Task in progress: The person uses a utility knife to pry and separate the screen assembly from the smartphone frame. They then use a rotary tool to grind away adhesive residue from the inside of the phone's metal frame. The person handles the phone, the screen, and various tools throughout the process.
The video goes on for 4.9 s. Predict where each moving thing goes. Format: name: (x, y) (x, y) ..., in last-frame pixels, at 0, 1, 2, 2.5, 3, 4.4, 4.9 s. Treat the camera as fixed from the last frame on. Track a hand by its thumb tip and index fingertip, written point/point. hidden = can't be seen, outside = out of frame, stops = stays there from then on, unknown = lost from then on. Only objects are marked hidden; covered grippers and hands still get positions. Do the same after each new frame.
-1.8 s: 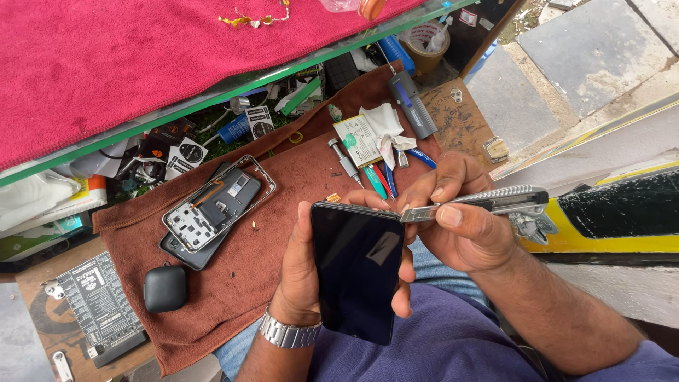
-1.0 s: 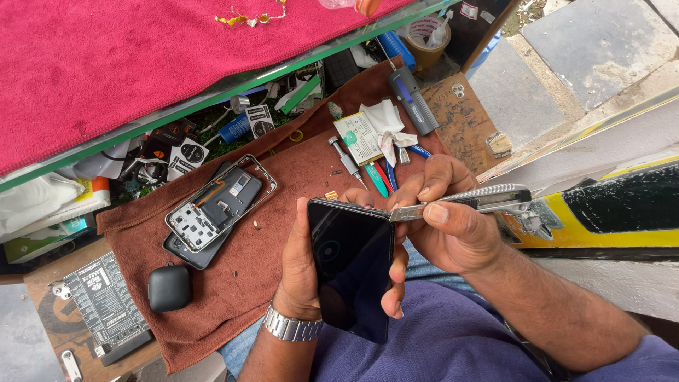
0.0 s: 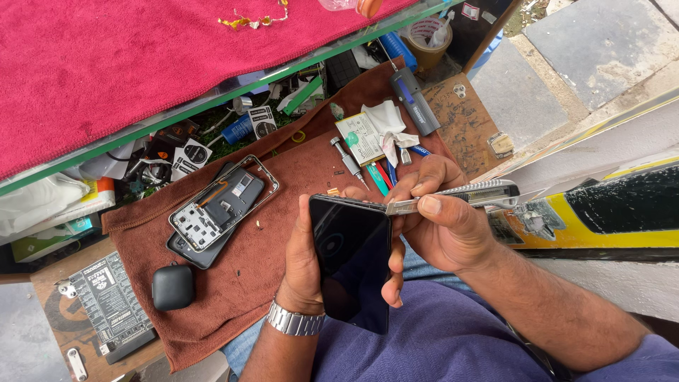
silver metal smartphone frame: (351, 259) (354, 244) (319, 199) (311, 212) (310, 218) (300, 207) (300, 206)
black phone screen with silver back: (351, 262) (354, 246) (322, 203) (309, 218) (305, 223) (291, 219) (289, 220)
silver utility knife: (454, 197) (476, 244) (408, 200) (378, 190) (366, 194) (367, 236) (368, 215)
left hand: (295, 193)/(370, 202) (288, 196)/(395, 200) (300, 175)/(293, 155) (298, 196)/(295, 175) (293, 182)/(284, 180) (280, 180)/(267, 182) (280, 185)/(270, 186)
right hand: (429, 200)/(425, 191) (417, 214)/(423, 199) (359, 190)/(366, 185) (334, 186)/(334, 179) (320, 196)/(323, 187) (326, 226)/(331, 218) (321, 214)/(328, 207)

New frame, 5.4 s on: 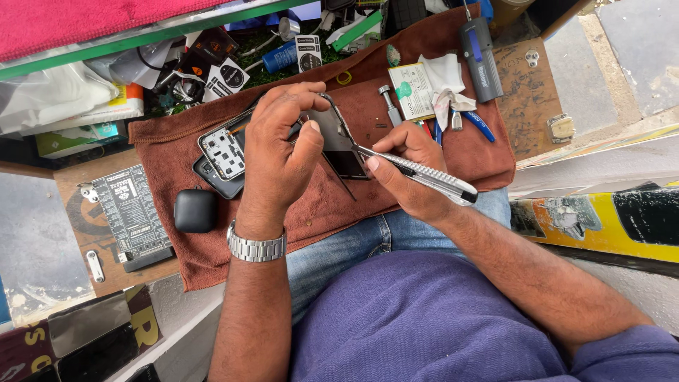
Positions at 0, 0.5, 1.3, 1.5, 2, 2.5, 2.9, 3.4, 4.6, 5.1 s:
silver metal smartphone frame: (341, 140) (356, 143) (363, 141) (369, 138) (380, 162) (382, 161) (388, 159) (409, 145) (495, 120) (455, 137)
black phone screen with silver back: (327, 162) (329, 164) (316, 122) (318, 126) (352, 163) (344, 197) (340, 200) (345, 199) hidden (158, 25)
silver utility knife: (420, 175) (408, 167) (419, 171) (423, 166) (450, 156) (462, 169) (472, 167) (502, 160) (607, 146) (561, 153)
left hand: (311, 129)/(322, 108) (338, 146)/(363, 115) (351, 135)/(324, 143) (330, 116)/(299, 103) (353, 126)/(355, 100) (338, 114)/(385, 121) (342, 115)/(377, 119) (358, 129)/(391, 165) unknown
right hand: (374, 161)/(380, 152) (363, 161)/(376, 128) (378, 157)/(389, 143) (384, 152)/(391, 140) (401, 137)/(394, 121) (408, 142)/(404, 125) (415, 141)/(412, 120) (442, 129)/(439, 109) (539, 105)/(532, 79) (489, 120)/(485, 97)

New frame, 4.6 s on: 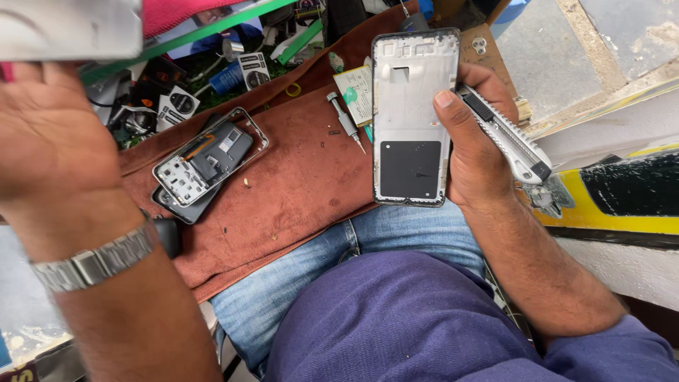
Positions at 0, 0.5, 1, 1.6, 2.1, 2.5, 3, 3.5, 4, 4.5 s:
silver metal smartphone frame: (413, 118) (378, 139) (246, 182) (231, 183) (243, 186) (239, 187) (232, 191) (180, 198) (180, 201) (157, 217)
silver utility knife: (503, 134) (465, 147) (324, 174) (303, 179) stops
gray rotary tool with blue button: (416, 23) (416, 23) (416, 23) (402, 50) (371, 184) (309, 226) (292, 248) (295, 297) (299, 281) (388, 303)
right hand: (445, 99)/(443, 71) (402, 120)/(402, 95) (325, 147)/(302, 127) (411, 66)/(420, 43) (393, 173)/(378, 153) (377, 201)/(328, 187) (368, 222)/(317, 198) (357, 285)/(324, 250) (375, 248)/(317, 239) (418, 305)/(407, 259)

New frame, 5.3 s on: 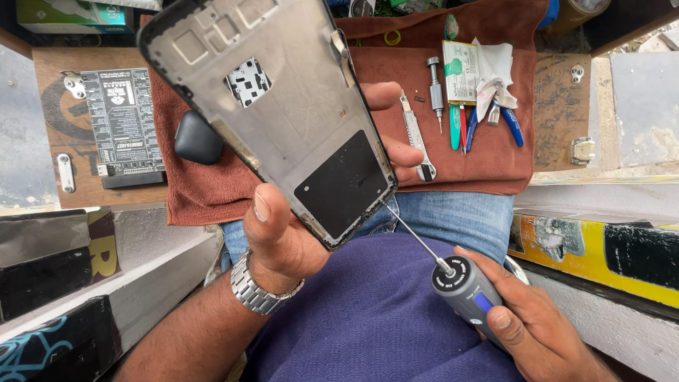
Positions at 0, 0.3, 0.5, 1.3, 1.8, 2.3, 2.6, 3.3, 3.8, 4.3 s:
silver metal smartphone frame: (284, 115) (282, 114) (278, 116) (272, 129) (312, 115) (326, 119) (329, 123) (342, 124) (327, 164) (313, 171)
gray rotary tool with blue button: (471, 298) (473, 295) (471, 295) (475, 287) (476, 292) (477, 293) (476, 293) (475, 291) (454, 298) (438, 285)
left hand: (263, 194)/(361, 84) (278, 203)/(365, 92) (287, 207)/(352, 89) (302, 215)/(322, 74) (257, 142)/(352, 74) (270, 125)/(374, 94) (272, 129)/(376, 96) (290, 134)/(394, 112) (279, 169)/(367, 127) (266, 179)/(350, 132)
right hand: (499, 308)/(465, 257) (498, 306)/(466, 254) (497, 305)/(466, 254) (497, 296)/(467, 251) (499, 302)/(473, 255) (499, 303)/(472, 254) (497, 302)/(468, 255) (499, 300)/(470, 251) (476, 310)/(445, 262) (457, 299)/(430, 248)

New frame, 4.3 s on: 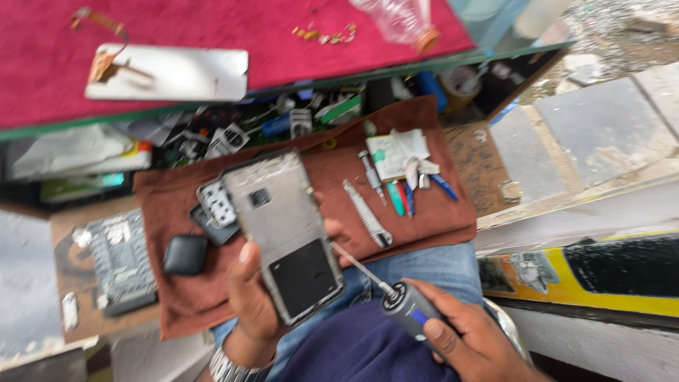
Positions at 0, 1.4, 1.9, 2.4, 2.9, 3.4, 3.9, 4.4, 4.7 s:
silver metal smartphone frame: (283, 233) (315, 213) (321, 217) (327, 221) (332, 224) (316, 211) (347, 238) (355, 244) (354, 244)
gray rotary tool with blue button: (415, 314) (429, 294) (430, 294) (433, 292) (436, 290) (430, 300) (422, 217) (382, 176) (380, 176)
left hand: (246, 243)/(311, 201) (277, 218)/(346, 183) (284, 222)/(355, 189) (291, 228)/(363, 195) (293, 231)/(367, 203) (280, 208)/(352, 185) (357, 229)/(357, 202) (381, 246)/(360, 210) (377, 246)/(352, 210)
right hand: (427, 322)/(406, 283) (446, 302)/(428, 264) (449, 301)/(428, 264) (452, 300)/(432, 263) (452, 300)/(432, 263) (454, 308)/(429, 268) (419, 235)/(432, 194) (382, 197)/(397, 158) (393, 209)/(396, 176)

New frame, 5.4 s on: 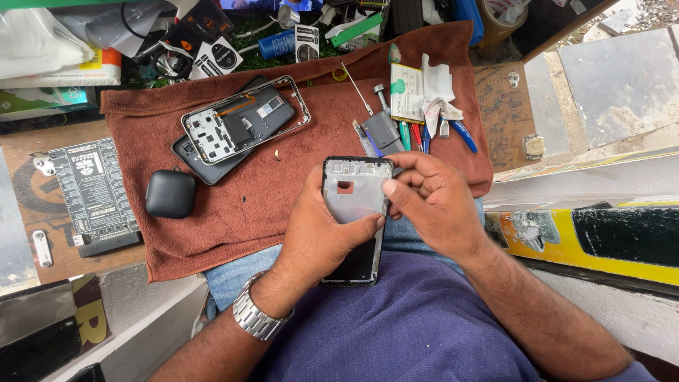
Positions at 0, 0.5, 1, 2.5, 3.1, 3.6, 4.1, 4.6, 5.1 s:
silver metal smartphone frame: (355, 218) (356, 217) (353, 218) (311, 200) (316, 203) (320, 207) (312, 196) (286, 183) (299, 192)
gray rotary tool with blue button: (384, 136) (384, 136) (384, 136) (415, 251) (416, 249) (413, 254) (428, 241) (413, 239) (411, 240)
left hand: (379, 220)/(347, 177) (365, 216)/(361, 176) (360, 209)/(358, 172) (212, 182)/(337, 140) (217, 176)/(346, 146) (243, 151)/(347, 151) (234, 146)/(343, 145) (193, 150)/(291, 117) (219, 141)/(329, 139)
right hand: (393, 184)/(384, 163) (398, 201)/(401, 159) (400, 153)/(396, 140) (427, 270)/(421, 215) (425, 269)/(424, 212) (414, 289)/(418, 219) (412, 268)/(423, 209) (405, 263)/(411, 206) (403, 264)/(408, 208)

